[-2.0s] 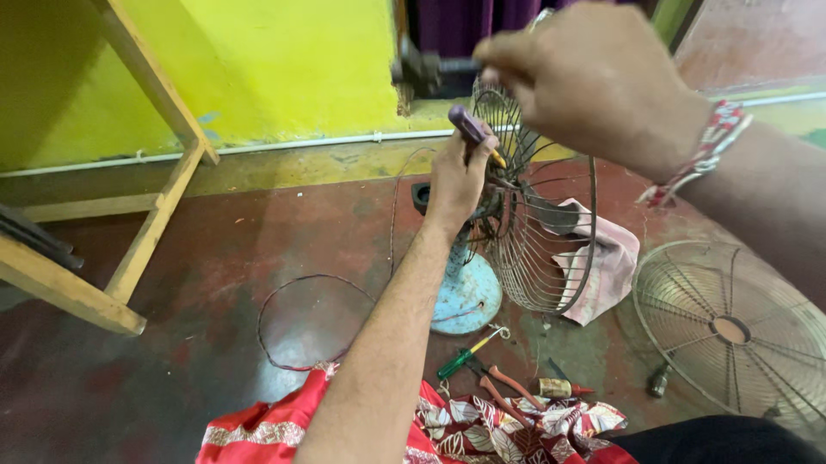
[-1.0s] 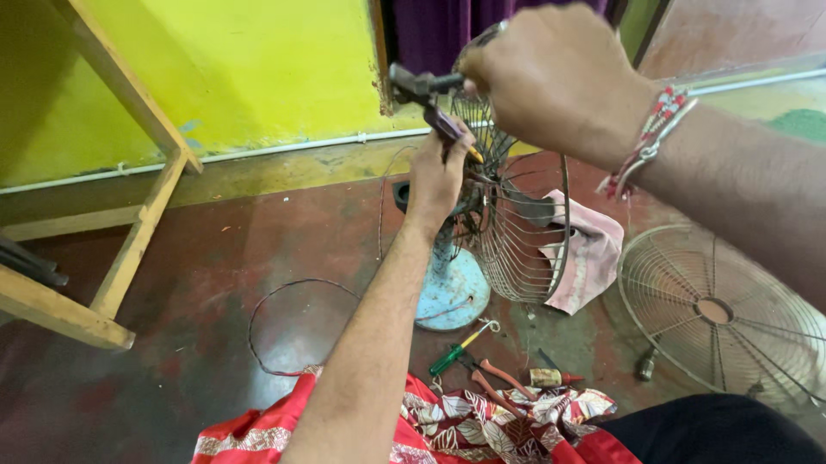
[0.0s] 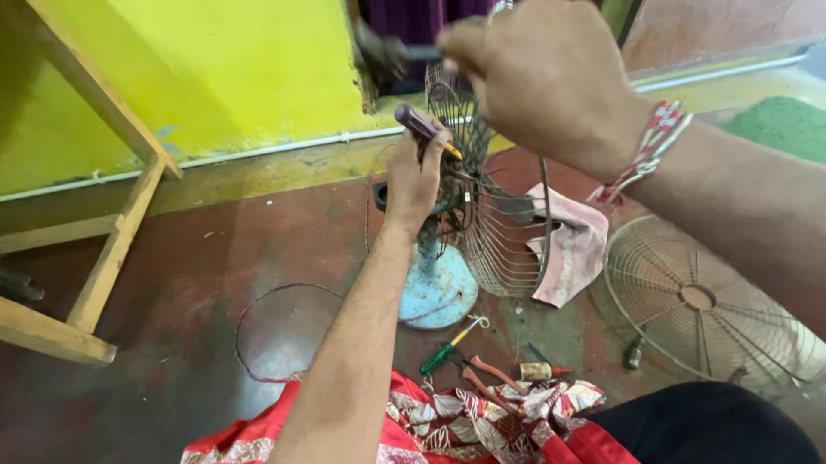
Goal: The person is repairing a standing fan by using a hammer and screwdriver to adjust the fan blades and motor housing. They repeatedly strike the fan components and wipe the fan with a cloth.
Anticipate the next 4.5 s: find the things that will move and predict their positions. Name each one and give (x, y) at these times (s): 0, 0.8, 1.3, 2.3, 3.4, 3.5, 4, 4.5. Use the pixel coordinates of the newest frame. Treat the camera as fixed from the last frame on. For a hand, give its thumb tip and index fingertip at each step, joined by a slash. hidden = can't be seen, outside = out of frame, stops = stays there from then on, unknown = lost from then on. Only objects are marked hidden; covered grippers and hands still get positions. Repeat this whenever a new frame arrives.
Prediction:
metal hammer: (413, 53) (478, 14) (534, 180) (499, 168) (576, 66) (643, 0) (408, 95) (370, 65)
purple-handled screwdriver: (426, 130) (423, 132) (412, 119) (419, 134) (431, 132) stops
left hand: (443, 132)/(440, 129) (441, 134)/(438, 128) (427, 123)/(423, 116) (431, 134)/(429, 131) (446, 135)/(442, 134) stops
right hand: (468, 73)/(457, 61) (533, 32)/(525, 31) (515, 211)/(513, 194) (481, 166)/(483, 187) (595, 96)/(592, 110) (633, 33)/(619, 24) (449, 93)/(443, 78) (429, 73)/(424, 51)

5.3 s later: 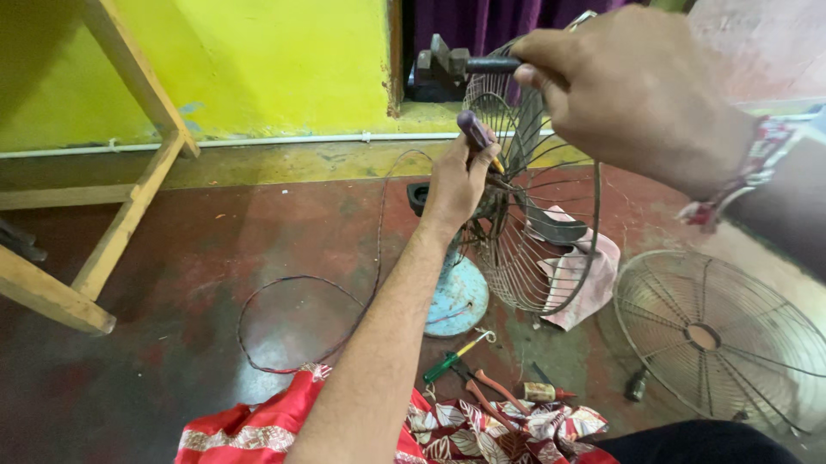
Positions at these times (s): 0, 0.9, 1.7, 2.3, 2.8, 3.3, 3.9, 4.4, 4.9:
metal hammer: (475, 64) (468, 77) (517, 69) (503, 112) (490, 84) (485, 85) (547, 69) (601, 173) (529, 180)
purple-handled screwdriver: (481, 139) (479, 141) (482, 144) (488, 150) (485, 144) (484, 146) (484, 144) (469, 121) (453, 108)
left hand: (496, 147)/(492, 138) (498, 148)/(493, 141) (497, 149)/(492, 142) (497, 151)/(493, 143) (497, 152)/(494, 148) (497, 151)/(493, 146) (494, 152)/(492, 148) (477, 121)/(475, 115) (450, 89)/(456, 95)
right hand: (531, 77)/(531, 58) (514, 90)/(513, 77) (553, 87)/(553, 79) (539, 125)/(537, 103) (538, 111)/(537, 97) (538, 111)/(537, 99) (599, 107)/(599, 103) (583, 197)/(583, 214) (511, 208)/(507, 194)

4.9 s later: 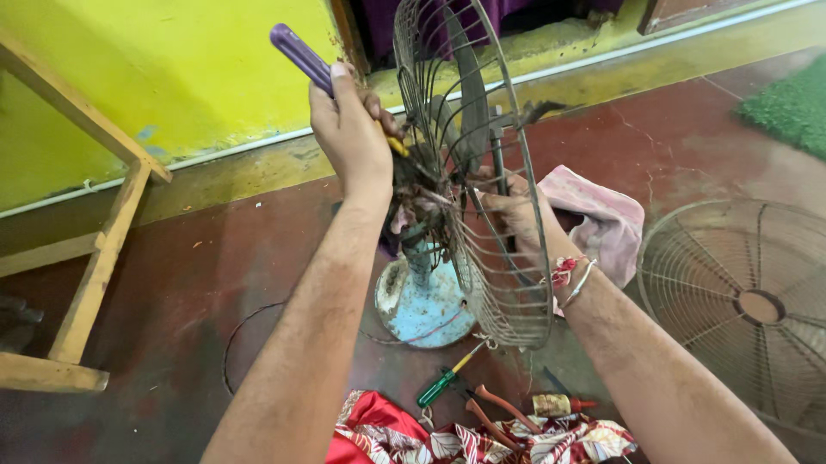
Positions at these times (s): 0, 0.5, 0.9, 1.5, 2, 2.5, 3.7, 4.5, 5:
metal hammer: (498, 155) (486, 156) (493, 176) (508, 237) (508, 324) (489, 336) (477, 364) (471, 354) (471, 354)
purple-handled screwdriver: (342, 93) (352, 35) (388, 87) (305, 247) (415, 363) (440, 365) (419, 366) stops
old fan with blue base: (445, 193) (433, 194) (434, 200) (409, 209) (409, 209) (409, 209) (394, 288) (398, 210) (404, 202)
left hand: (337, 64)/(354, 68) (380, 8)/(365, 29) (411, 119)/(385, 113) (312, 254)/(322, 264) (426, 364)/(412, 361) (449, 373)/(441, 353) (359, 335)/(380, 343) (334, 181)/(328, 136) (395, 177)/(369, 97)
right hand: (479, 196)/(473, 176) (477, 184)/(470, 189) (481, 189)/(478, 194) (498, 254)/(496, 265) (499, 340)/(501, 347) (483, 347)/(494, 354) (470, 329)/(478, 316) (408, 254)/(422, 190) (392, 232)/(424, 206)

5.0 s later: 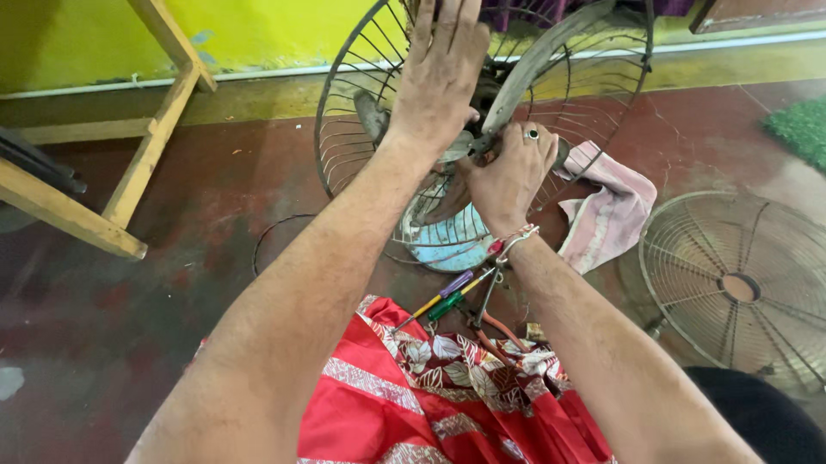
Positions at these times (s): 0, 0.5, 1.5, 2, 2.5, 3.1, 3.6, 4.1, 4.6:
left hand: (474, 112)/(476, 30) (467, 79)/(461, 56) (466, 85)/(468, 60) (467, 114)/(468, 49) (460, 156)/(444, 144) (463, 143)/(452, 147) (467, 127)/(455, 134) (463, 123)/(450, 130) (461, 122)/(447, 129)
right hand: (462, 160)/(497, 140) (464, 157)/(495, 141) (469, 166)/(501, 148) (490, 160)/(508, 130) (494, 162)/(497, 159) (496, 167)/(495, 162) (497, 152)/(496, 150) (495, 146)/(493, 143) (494, 146)/(492, 143)

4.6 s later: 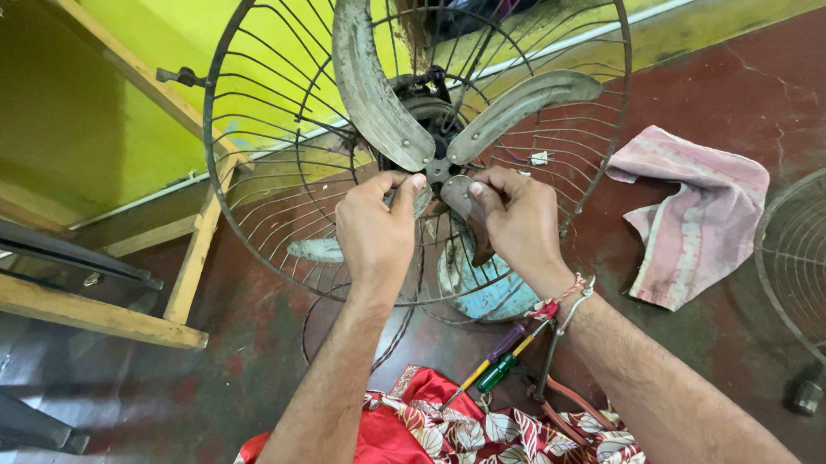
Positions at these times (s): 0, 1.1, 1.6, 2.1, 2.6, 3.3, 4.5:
old fan with blue base: (438, 165) (434, 180) (426, 184) (423, 183) (423, 185) (421, 185) (426, 216)
left hand: (418, 173)/(408, 182) (445, 197)/(419, 203) (432, 202)/(419, 205) (427, 206)/(430, 207) (428, 210)/(430, 208) (428, 208)/(431, 212) (444, 308)/(440, 296)
right hand: (476, 186)/(474, 181) (480, 214)/(484, 202) (491, 243)/(494, 193) (486, 218)/(491, 167) (488, 205)/(489, 172) (488, 202)/(491, 177) (467, 283)/(486, 286)

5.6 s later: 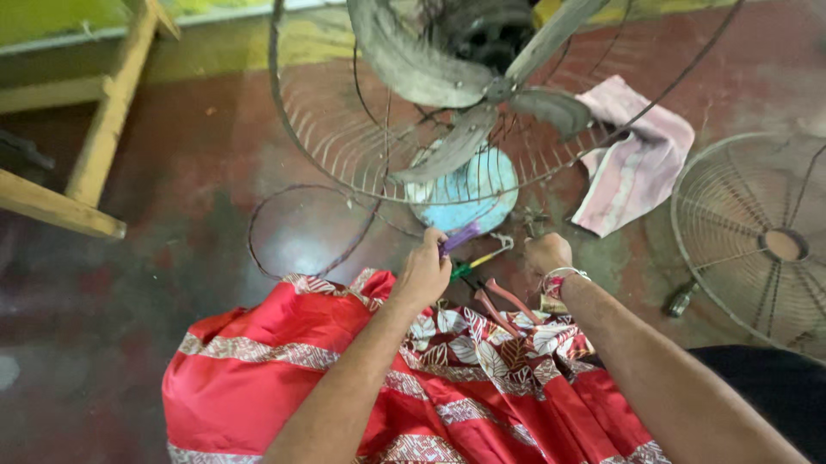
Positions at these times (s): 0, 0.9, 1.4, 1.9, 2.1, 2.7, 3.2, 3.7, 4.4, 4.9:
metal hammer: (534, 232) (699, 157) (658, 190) (649, 200) (643, 252) (601, 312) (587, 310) (580, 359) (605, 377) (590, 353)
purple-handled screwdriver: (449, 242) (579, 234) (569, 226) (571, 226) (574, 222) (566, 229) (564, 263) (563, 247) (574, 240) (567, 236)
left hand: (447, 253)/(442, 238) (542, 242)/(576, 213) (528, 245)/(559, 221) (529, 257)/(560, 220) (536, 232)/(557, 213) (532, 224)/(554, 208) (524, 224)/(538, 220) (523, 216)/(542, 207) stops
right hand: (527, 240)/(535, 255) (692, 173)/(677, 173) (647, 193)/(653, 190) (642, 209)/(646, 209) (645, 250)/(648, 249) (607, 309)/(624, 293) (585, 311)/(614, 298) (587, 351)/(608, 323) (599, 349)/(619, 320) (593, 346)/(614, 307)

